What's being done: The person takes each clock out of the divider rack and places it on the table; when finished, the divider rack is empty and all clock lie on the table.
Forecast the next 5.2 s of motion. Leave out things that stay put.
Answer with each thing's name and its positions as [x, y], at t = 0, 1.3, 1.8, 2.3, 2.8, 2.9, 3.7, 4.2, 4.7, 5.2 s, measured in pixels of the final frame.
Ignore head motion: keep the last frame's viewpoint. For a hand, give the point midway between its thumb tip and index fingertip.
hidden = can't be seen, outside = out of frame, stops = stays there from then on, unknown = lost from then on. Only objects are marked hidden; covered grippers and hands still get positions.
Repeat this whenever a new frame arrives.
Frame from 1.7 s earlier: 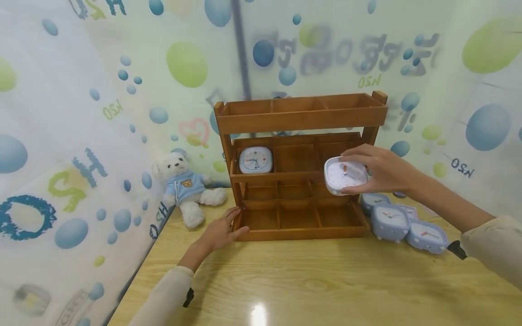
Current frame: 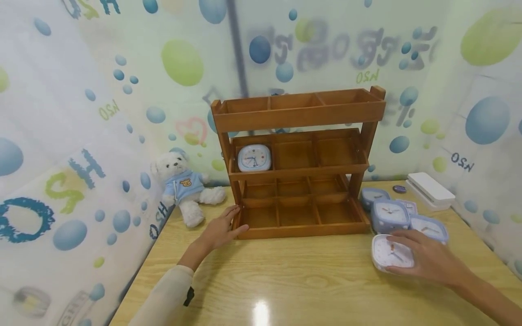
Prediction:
right hand: [383, 257] [370, 233] [348, 212] [322, 185] [291, 164] [284, 162] [248, 156] stops

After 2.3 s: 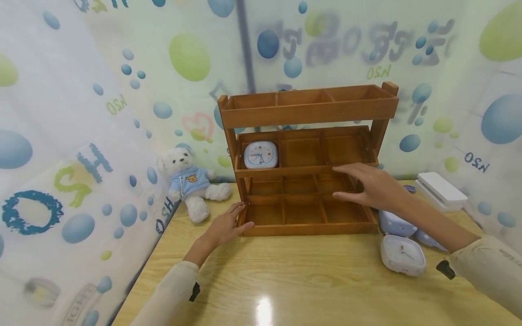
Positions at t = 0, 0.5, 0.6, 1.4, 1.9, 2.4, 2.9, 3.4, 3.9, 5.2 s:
light blue rounded alarm clock: [261, 155] [261, 155] [261, 155] [260, 156] [259, 155] [260, 154] [259, 155] [260, 152] [280, 154] [355, 235]
right hand: [330, 184] [298, 162] [291, 160] [255, 154] [253, 153] [256, 149] [253, 150] [255, 147] [276, 147] [350, 225]

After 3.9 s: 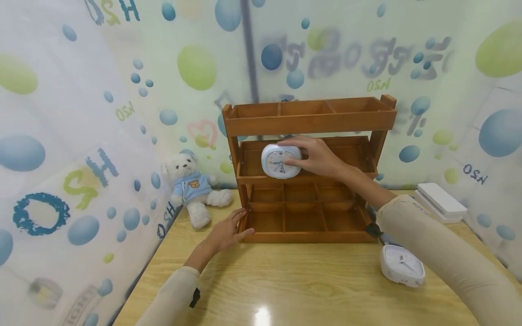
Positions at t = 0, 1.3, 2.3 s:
light blue rounded alarm clock: [281, 161] [354, 243] [364, 263]
right hand: [278, 154] [349, 232] [361, 250]

